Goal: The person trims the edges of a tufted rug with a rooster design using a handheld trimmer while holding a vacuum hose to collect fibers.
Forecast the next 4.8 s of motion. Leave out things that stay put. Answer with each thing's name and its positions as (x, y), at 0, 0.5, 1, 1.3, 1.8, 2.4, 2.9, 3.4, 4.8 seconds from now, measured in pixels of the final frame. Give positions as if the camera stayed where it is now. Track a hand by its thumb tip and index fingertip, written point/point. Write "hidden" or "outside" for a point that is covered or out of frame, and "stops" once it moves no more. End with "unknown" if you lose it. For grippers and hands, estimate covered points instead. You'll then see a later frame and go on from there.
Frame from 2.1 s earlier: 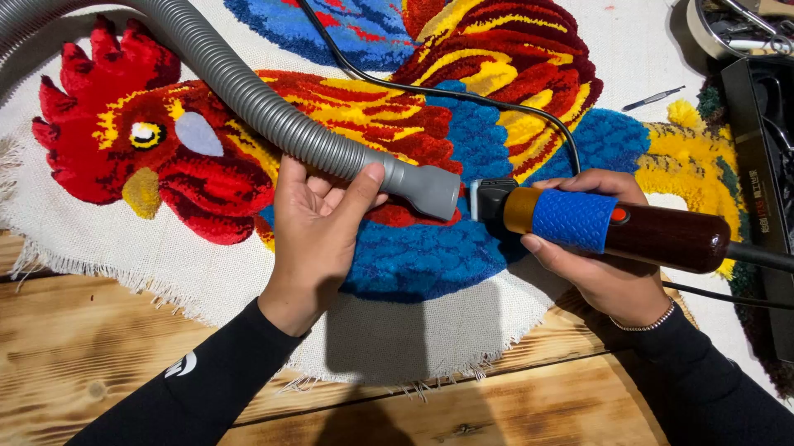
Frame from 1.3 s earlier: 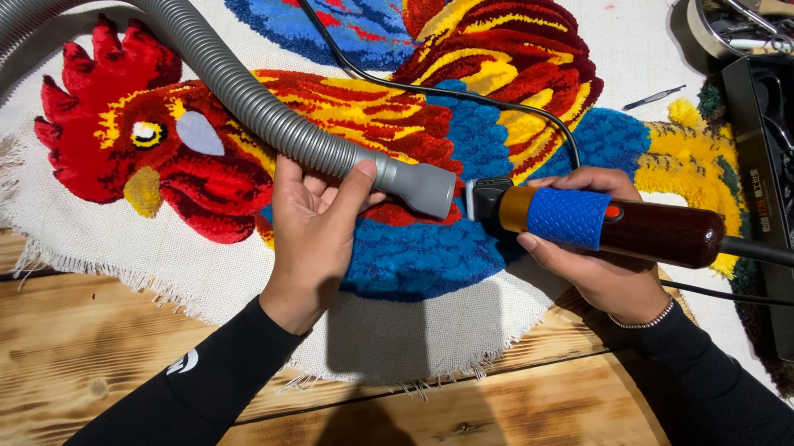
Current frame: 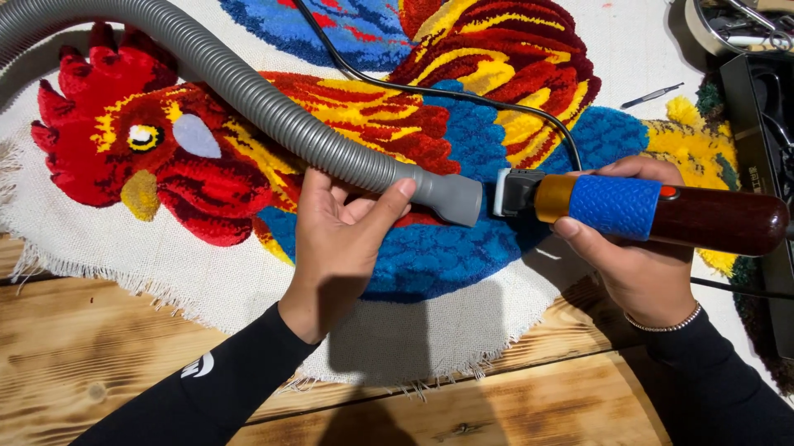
gray ribbed vacuum hose: (275, 113) (269, 114) (270, 116) (265, 114) (263, 115) (256, 112) (252, 113) (253, 114) (286, 111)
maroon electric trimmer with blue grip: (645, 208) (622, 215) (603, 218) (613, 214) (600, 215) (598, 218) (601, 217) (591, 213) (651, 195)
left hand: (404, 188)/(377, 159) (392, 176)/(362, 154) (390, 177)/(361, 154) (386, 178)/(356, 152) (383, 175)/(353, 153) (373, 168)/(345, 146) (369, 168)/(340, 144) (365, 169)/(337, 144) (406, 185)/(379, 156)
right hand: (560, 228)/(615, 180) (548, 233)/(595, 184) (530, 236)/(578, 186) (541, 232)/(588, 180) (526, 232)/(574, 180) (526, 235)/(570, 181) (530, 234)/(575, 180) (521, 232)/(563, 179) (571, 212)/(627, 161)

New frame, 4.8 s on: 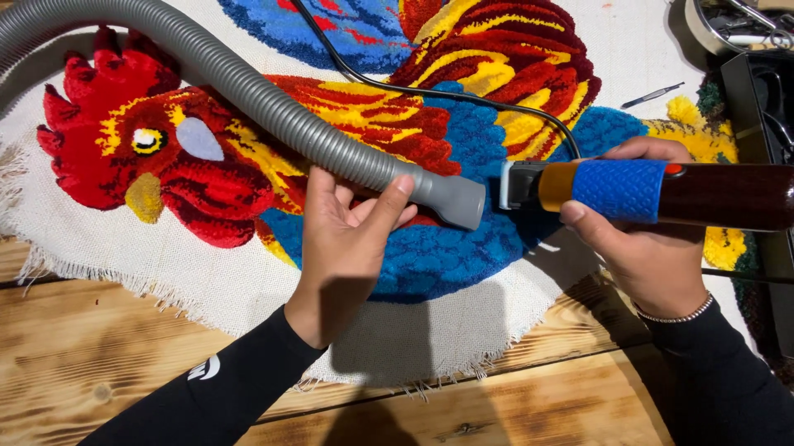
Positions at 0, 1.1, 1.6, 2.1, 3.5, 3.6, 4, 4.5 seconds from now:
gray ribbed vacuum hose: (279, 113) (256, 115) (255, 112) stops
maroon electric trimmer with blue grip: (648, 192) (578, 125) (523, 117) (512, 117) (527, 111) (521, 114) (516, 124) (520, 130)
left hand: (400, 184)/(373, 156) (369, 177)/(344, 155) (365, 177)/(344, 154) (365, 177)/(342, 155) (362, 174)/(338, 152) stops
right hand: (568, 209)/(623, 158) (540, 165)/(539, 145) (496, 165)/(490, 114) (491, 163)/(492, 139) (503, 152)/(504, 128) (498, 161)/(499, 135) (490, 169)/(492, 141) (494, 173)/(494, 148)

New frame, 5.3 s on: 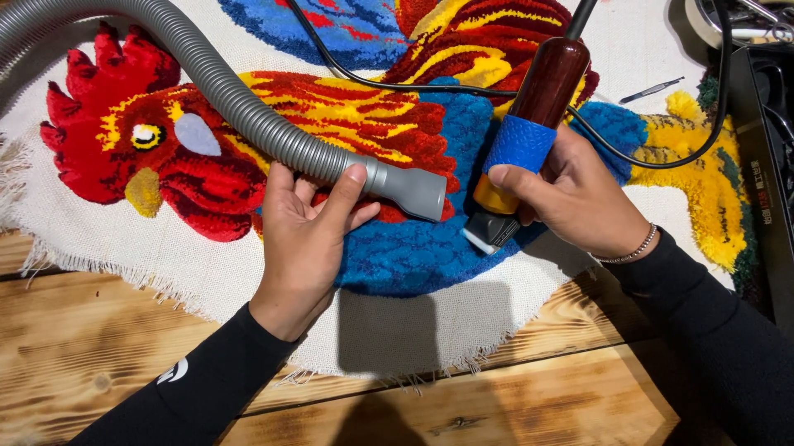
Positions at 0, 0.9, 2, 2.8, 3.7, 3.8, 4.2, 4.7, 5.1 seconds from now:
gray ribbed vacuum hose: (248, 110) (252, 127) (230, 131) (230, 127) (229, 126) (246, 131) (231, 122) stops
maroon electric trimmer with blue grip: (527, 131) (609, 124) (546, 120) (534, 123) (539, 119) (562, 97) (555, 120) (545, 133) (548, 134)
left hand: (355, 171)/(336, 149) (371, 180)/(344, 158) (333, 188)/(310, 167) (334, 186)/(314, 166) (336, 188)/(318, 167) (356, 192)/(333, 159) (337, 181)/(318, 155) stops
right hand: (498, 175)/(503, 141) (554, 161)/(569, 124) (514, 182)/(512, 120) (508, 183)/(498, 127) (509, 175)/(506, 120) (532, 145)/(530, 100) (520, 174)/(526, 119) (512, 189)/(515, 128) (514, 189)/(517, 128)

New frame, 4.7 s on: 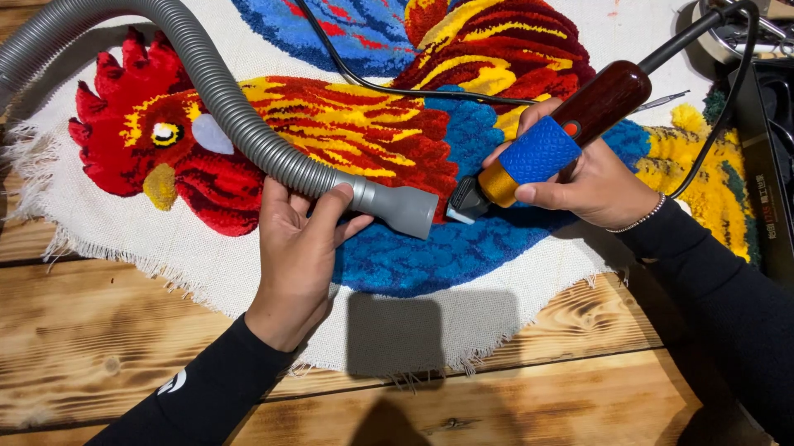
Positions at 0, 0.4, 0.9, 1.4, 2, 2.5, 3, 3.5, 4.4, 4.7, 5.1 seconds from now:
gray ribbed vacuum hose: (241, 126) (239, 126) (240, 126) (236, 126) (236, 126) (234, 127) (231, 123) (278, 114) (247, 121) stops
maroon electric trimmer with blue grip: (553, 140) (556, 141) (554, 148) (555, 149) (556, 148) (562, 148) (556, 157) (632, 140) (574, 174) stops
left hand: (342, 186)/(326, 161) (342, 186)/(325, 162) (341, 186)/(324, 158) (337, 186)/(321, 162) (337, 185)/(322, 162) (336, 185)/(318, 163) (333, 182)/(316, 157) (389, 183)/(363, 157) (352, 179)/(331, 152) (349, 179)/(329, 152) (345, 181)/(325, 155)
right hand: (519, 195)/(523, 135) (520, 196)/(525, 135) (517, 203)/(522, 142) (518, 203)/(525, 141) (516, 204)/(527, 144) (519, 196)/(537, 135) (514, 206)/(534, 143) (571, 158)/(610, 126) (513, 203)/(558, 157) stops

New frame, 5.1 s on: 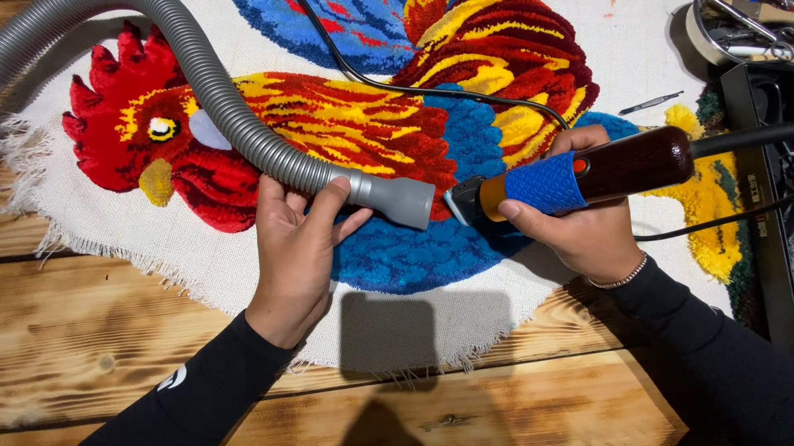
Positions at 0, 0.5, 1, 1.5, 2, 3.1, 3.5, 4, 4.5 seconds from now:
gray ribbed vacuum hose: (239, 123) (237, 125) (259, 134) (283, 129) (265, 135) (239, 133) stops
maroon electric trimmer with blue grip: (567, 180) (561, 189) (621, 153) (643, 137) (604, 129) (547, 138) (544, 134) (545, 137) (550, 141)
left hand: (340, 182)/(320, 156) (334, 180)/(316, 154) (371, 192)/(346, 171) (403, 196)/(374, 172) (383, 194)/(357, 175) (348, 196)/(326, 170) stops
right hand: (506, 208)/(551, 161) (501, 214)/(548, 167) (560, 168)/(598, 136) (583, 154)/(616, 139) (565, 157)/(568, 147) (515, 173)/(512, 133) (518, 162)/(512, 148) (514, 169)/(511, 139) (515, 173)/(514, 147)

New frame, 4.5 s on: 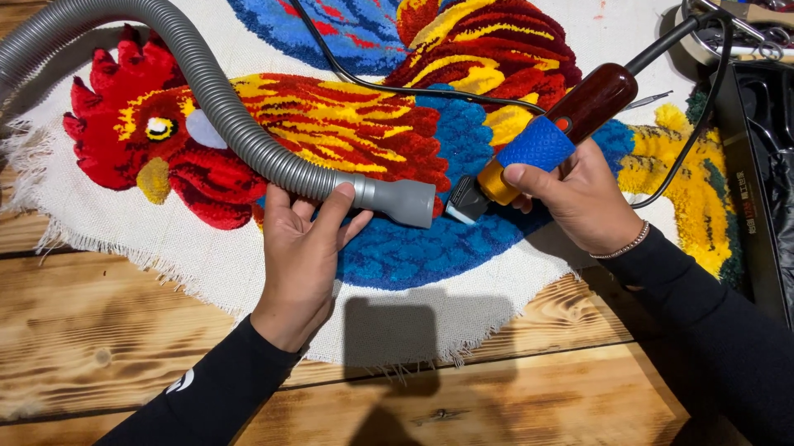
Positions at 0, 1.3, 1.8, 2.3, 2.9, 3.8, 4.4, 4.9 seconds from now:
gray ribbed vacuum hose: (242, 130) (239, 136) (258, 129) (252, 136) (255, 135) (289, 137) (261, 136) (258, 136)
maroon electric trimmer with blue grip: (547, 140) (575, 170) (604, 177) (584, 186) (585, 191) (623, 186) (584, 203) (583, 207)
left hand: (346, 190)/(325, 161) (342, 194)/(321, 172) (362, 183)/(342, 162) (354, 190)/(334, 166) (354, 190)/(335, 167) (397, 196)/(370, 171) (360, 189)/(339, 165) (359, 189)/(337, 167)
right hand: (512, 171)/(512, 146) (532, 191)/(544, 172) (559, 189)/(589, 160) (534, 203)/(570, 170) (533, 206)/(575, 174) (578, 189)/(608, 167) (528, 215)/(575, 181) (523, 218)/(571, 186)

